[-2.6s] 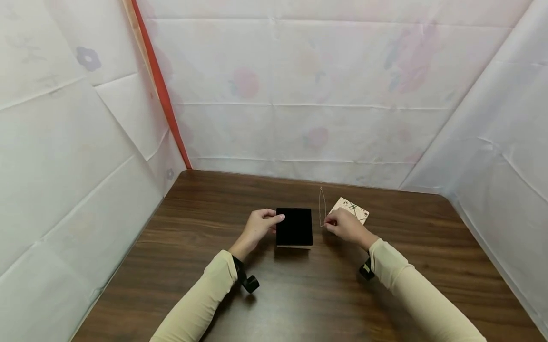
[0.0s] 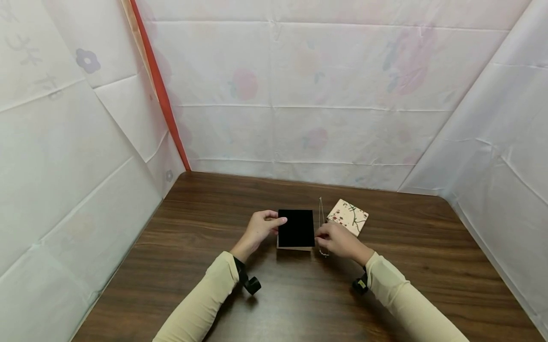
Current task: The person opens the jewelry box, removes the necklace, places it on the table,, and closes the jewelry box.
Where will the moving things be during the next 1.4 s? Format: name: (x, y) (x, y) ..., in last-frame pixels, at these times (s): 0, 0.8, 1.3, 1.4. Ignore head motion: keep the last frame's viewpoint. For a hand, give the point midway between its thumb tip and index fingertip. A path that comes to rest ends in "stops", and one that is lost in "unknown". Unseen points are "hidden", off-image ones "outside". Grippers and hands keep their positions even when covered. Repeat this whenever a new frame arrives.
right hand: (309, 240) (309, 226) (307, 218) (305, 219)

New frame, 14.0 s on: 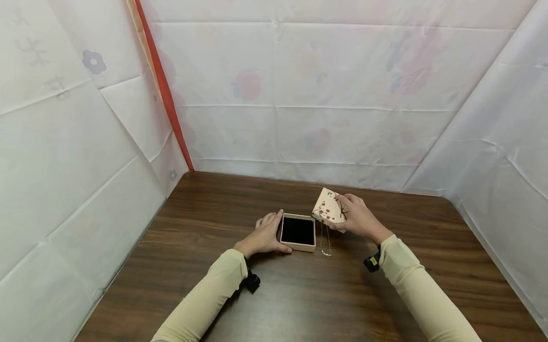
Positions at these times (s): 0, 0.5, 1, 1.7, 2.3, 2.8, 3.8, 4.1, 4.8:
cream floral box lid: (330, 208) (319, 209) (310, 215) (299, 224) (298, 229) stops
right hand: (325, 210) (314, 213) (304, 218) (294, 226) (291, 231) (297, 229) (303, 233) stops

